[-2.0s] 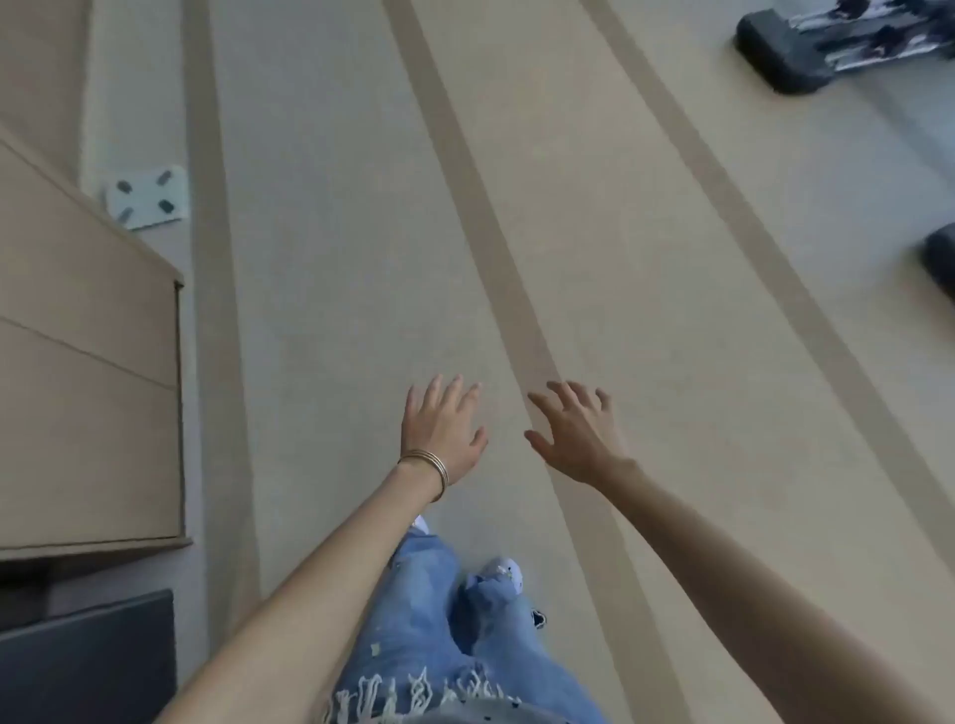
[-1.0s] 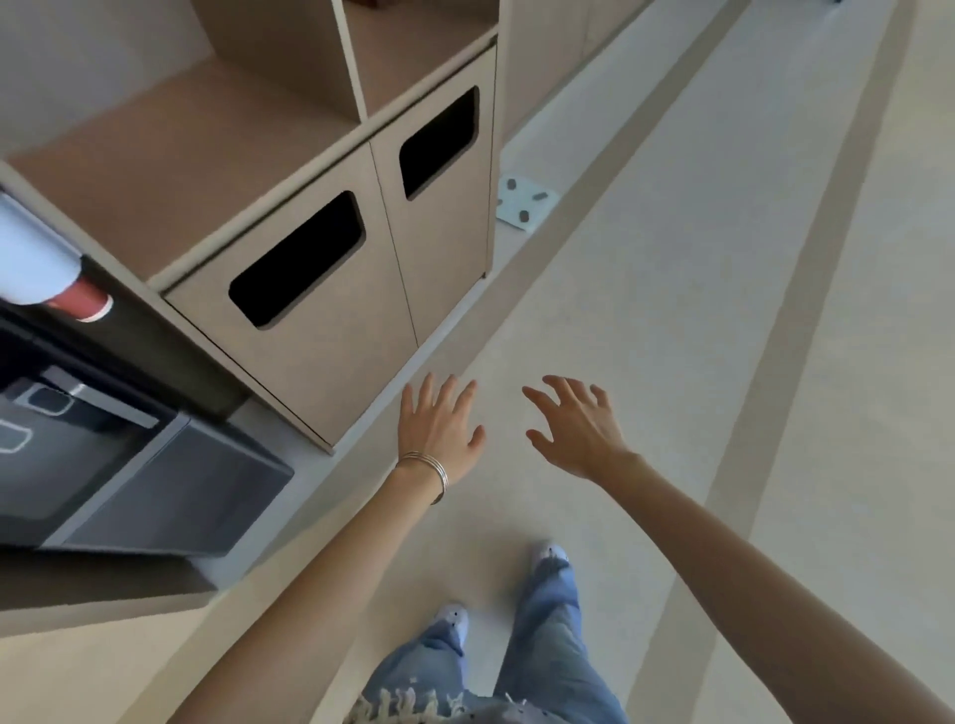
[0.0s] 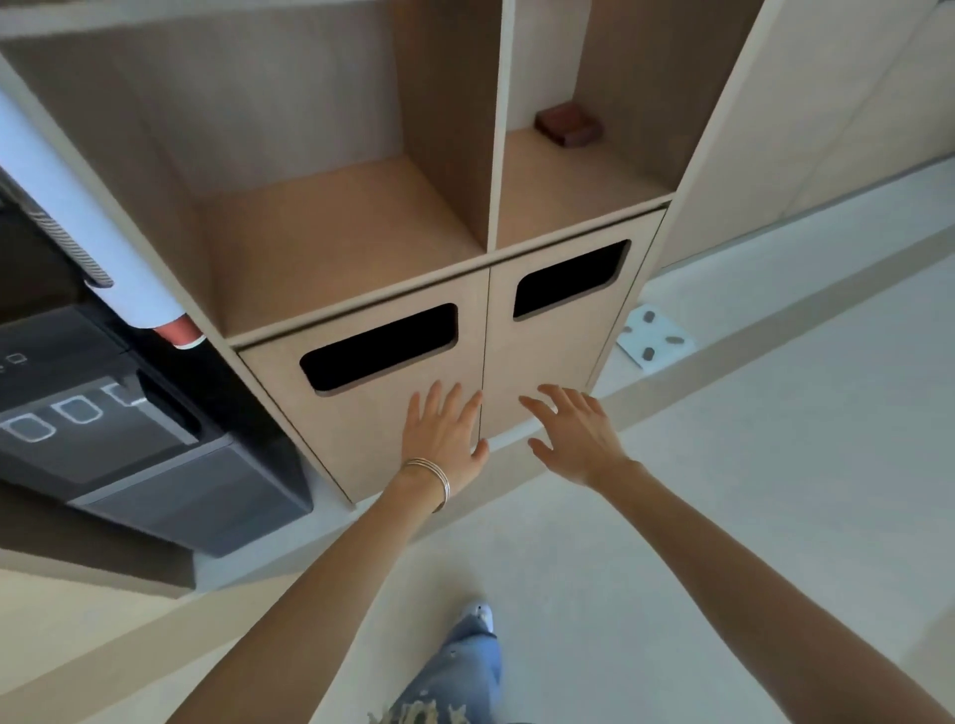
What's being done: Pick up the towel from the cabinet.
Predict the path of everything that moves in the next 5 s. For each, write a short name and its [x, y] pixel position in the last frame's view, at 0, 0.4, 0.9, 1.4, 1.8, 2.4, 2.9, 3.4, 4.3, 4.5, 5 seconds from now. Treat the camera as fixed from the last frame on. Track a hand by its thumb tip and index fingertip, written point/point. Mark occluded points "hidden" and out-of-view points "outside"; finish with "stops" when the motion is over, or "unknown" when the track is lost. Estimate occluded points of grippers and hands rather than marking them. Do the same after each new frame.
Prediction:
brown towel: [569, 124] [569, 124] [569, 124] [569, 124] [569, 124] [569, 124] [567, 139] [587, 190] [579, 207] [578, 204] [576, 243]
left hand: [485, 432]/[476, 383] [525, 362]/[524, 317] [581, 297]/[569, 261] [592, 242]/[578, 212] [593, 206]/[582, 179] [574, 192]/[559, 167] [567, 195]/[550, 171] [574, 227]/[561, 201] [571, 261]/[565, 216] [571, 262]/[559, 220] [586, 303]/[554, 269]
right hand: [527, 437]/[522, 390] [564, 365]/[565, 321] [612, 298]/[606, 265] [620, 232]/[610, 208] [615, 197]/[610, 178] [579, 155]/[575, 134] [579, 162]/[573, 151] [598, 224]/[590, 206] [589, 244]/[578, 213] [590, 231]/[581, 213] [598, 255]/[581, 244]

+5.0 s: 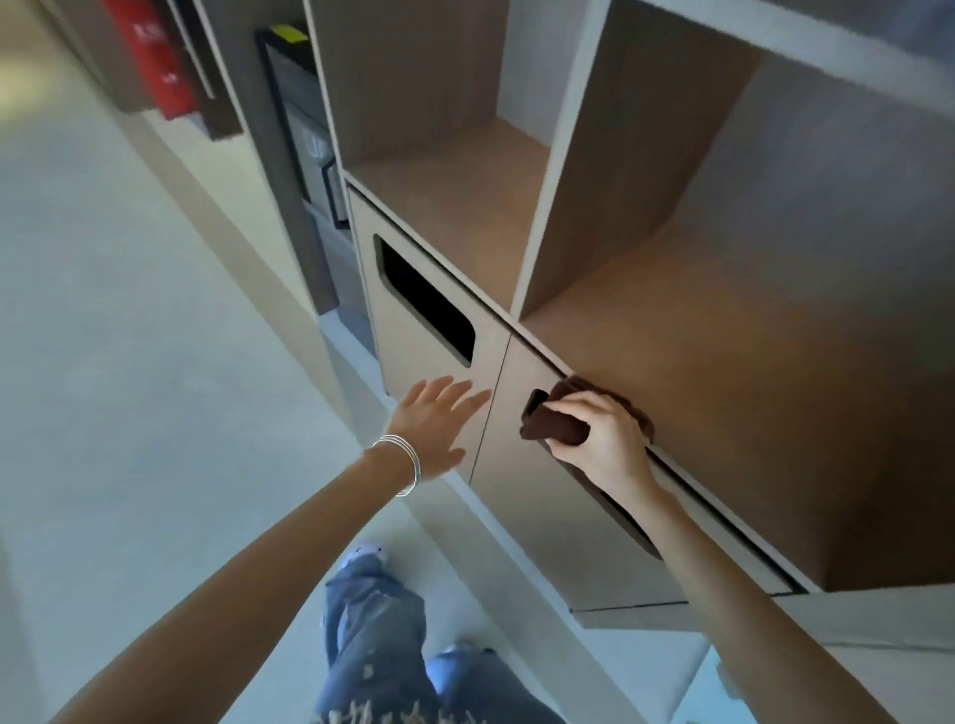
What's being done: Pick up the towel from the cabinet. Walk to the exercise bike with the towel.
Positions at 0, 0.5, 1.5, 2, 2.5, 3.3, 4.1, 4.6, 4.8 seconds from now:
brown towel: [575, 413] [364, 476] outside outside outside outside outside hidden hidden
left hand: [468, 442]/[488, 378] [284, 496]/[275, 423] outside outside outside outside unknown
right hand: [553, 441]/[548, 406] [369, 473]/[352, 450] outside outside outside outside outside unknown

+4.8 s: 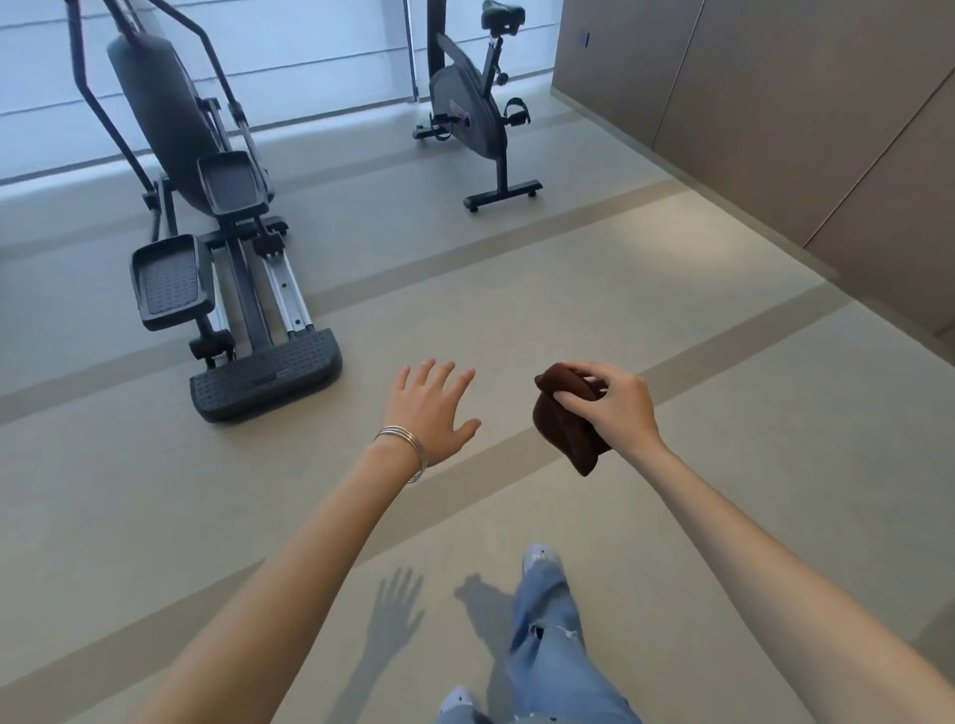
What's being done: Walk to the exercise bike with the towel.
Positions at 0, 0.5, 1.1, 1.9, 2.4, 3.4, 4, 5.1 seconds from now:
brown towel: [569, 418] [607, 269] [594, 183] [549, 100] [543, 47] [475, 1] outside outside
left hand: [478, 413]/[470, 361] [537, 274]/[525, 237] [534, 186]/[524, 157] [504, 109]/[497, 88] [508, 56]/[499, 39] [449, 5]/outside outside outside
right hand: [557, 396]/[554, 370] [597, 253]/[594, 233] [586, 168]/[585, 152] [543, 92]/[541, 76] [537, 40]/[534, 27] outside outside outside

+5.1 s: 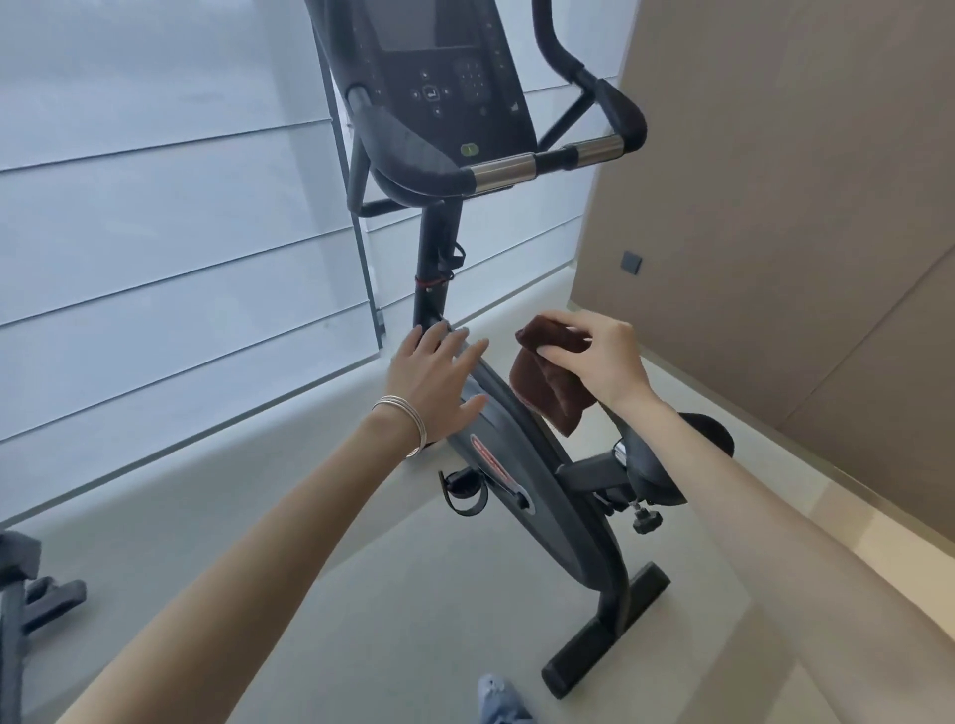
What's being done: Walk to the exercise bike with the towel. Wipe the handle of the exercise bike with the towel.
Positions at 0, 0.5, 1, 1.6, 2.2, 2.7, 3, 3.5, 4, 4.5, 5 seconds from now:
brown towel: [548, 376] [533, 250] [491, 176] [514, 173] [515, 175] [483, 187] [514, 177] [514, 182] [513, 248] [506, 223] [512, 213]
left hand: [489, 387]/[487, 330] [479, 247]/[475, 198] [452, 191]/[445, 149] [453, 186]/[439, 165] [454, 184]/[440, 165] [452, 183]/[436, 169] [454, 185]/[442, 164] stops
right hand: [540, 348]/[541, 316] [522, 227]/[532, 200] [482, 140]/[489, 122] [507, 137]/[517, 132] [512, 144]/[519, 130] [480, 157]/[480, 143] [512, 149]/[509, 135] [515, 155]/[511, 140] [501, 234]/[511, 211] [499, 195]/[519, 185] [505, 194]/[521, 178]

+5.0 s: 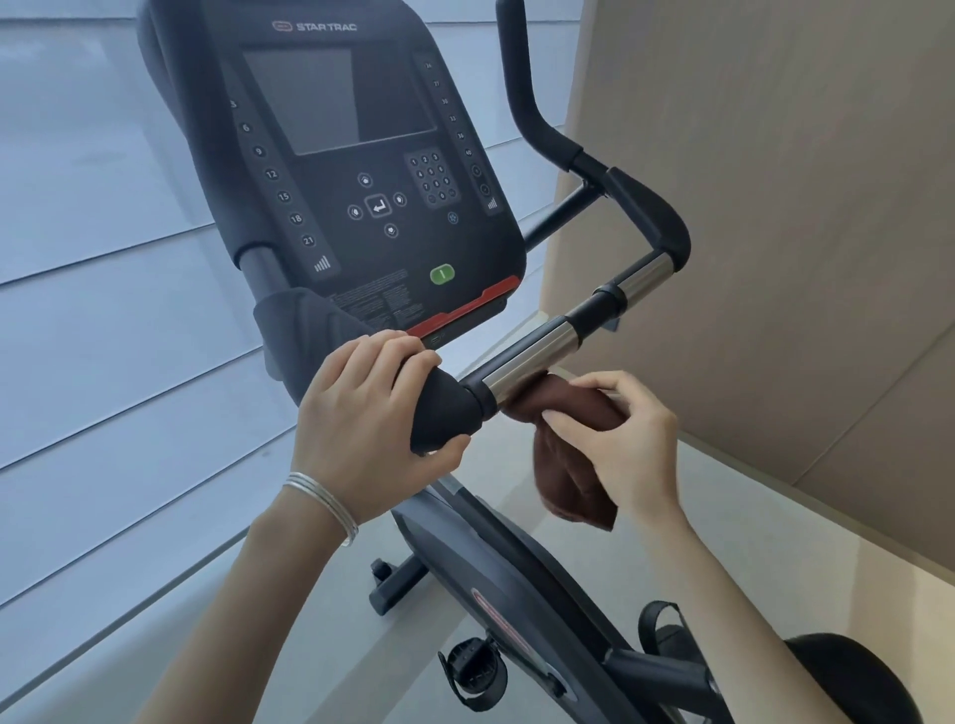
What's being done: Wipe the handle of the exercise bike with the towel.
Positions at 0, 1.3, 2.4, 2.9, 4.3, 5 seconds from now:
brown towel: [567, 449] [529, 348] [561, 375] [510, 483] [601, 374] [647, 319]
left hand: [460, 431]/[428, 373] [398, 382]/[391, 367] [400, 383]/[390, 368] [475, 404]/[426, 389] [509, 398]/[469, 376] [591, 340]/[555, 323]
right hand: [547, 413]/[573, 385] [497, 315]/[501, 310] [559, 337]/[578, 306] [482, 461]/[502, 424] [591, 343]/[607, 315] [627, 287]/[628, 268]

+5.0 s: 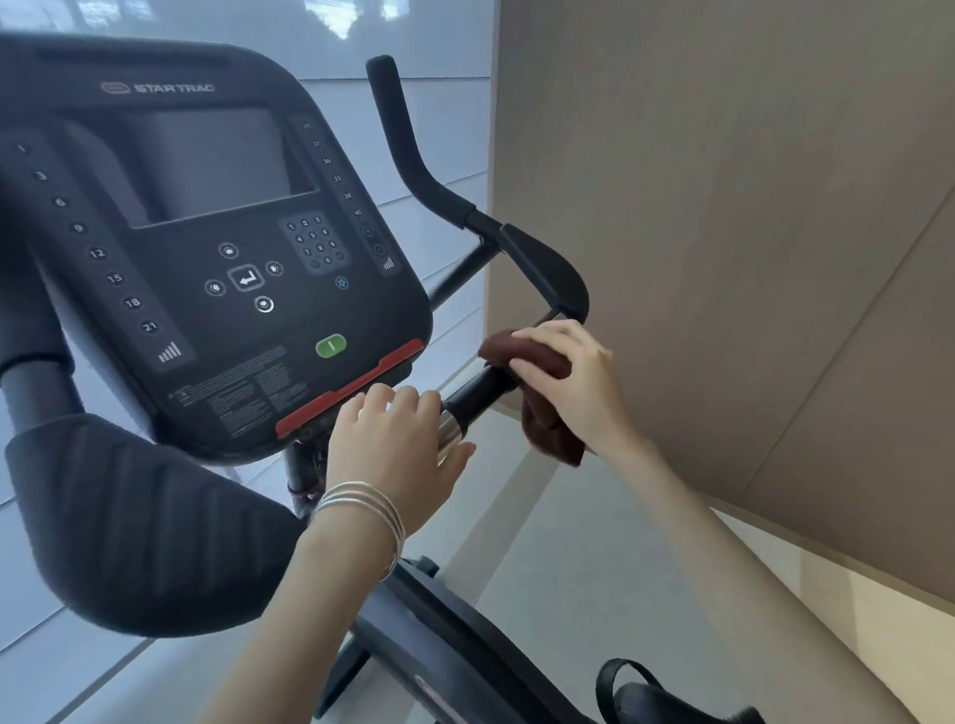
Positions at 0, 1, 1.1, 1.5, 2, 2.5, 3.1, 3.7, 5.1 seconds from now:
brown towel: [540, 391] [555, 382] [542, 400] [562, 343] [556, 342] [553, 328] [561, 430] [564, 402] [522, 351]
left hand: [473, 428]/[437, 406] [492, 384]/[468, 391] [491, 386]/[467, 393] [490, 387]/[467, 387] [490, 388]/[463, 386] [490, 390]/[463, 384] [470, 415]/[451, 399] [475, 400]/[450, 402] [487, 398]/[461, 394]
right hand: [516, 358]/[515, 336] [539, 358]/[546, 331] [528, 377]/[534, 347] [541, 324]/[541, 307] [535, 323]/[531, 307] [541, 313]/[539, 299] [545, 401]/[556, 380] [545, 365]/[566, 355] [480, 333]/[486, 326]

